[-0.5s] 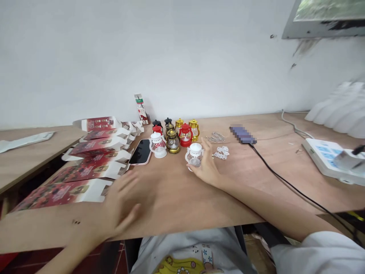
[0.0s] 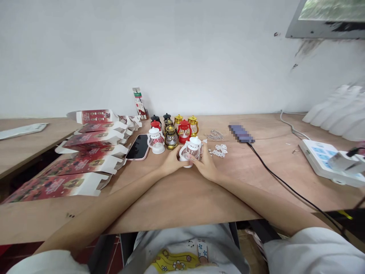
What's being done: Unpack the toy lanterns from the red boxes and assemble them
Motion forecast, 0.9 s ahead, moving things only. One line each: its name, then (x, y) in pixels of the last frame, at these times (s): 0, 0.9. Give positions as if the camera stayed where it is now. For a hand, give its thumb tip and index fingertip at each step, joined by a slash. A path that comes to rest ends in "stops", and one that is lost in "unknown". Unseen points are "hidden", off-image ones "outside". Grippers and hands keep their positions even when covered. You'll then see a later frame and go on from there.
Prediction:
left hand: (194, 163)/(190, 148) (183, 146)/(181, 150)
right hand: (189, 155)/(194, 140) (211, 134)/(212, 145)

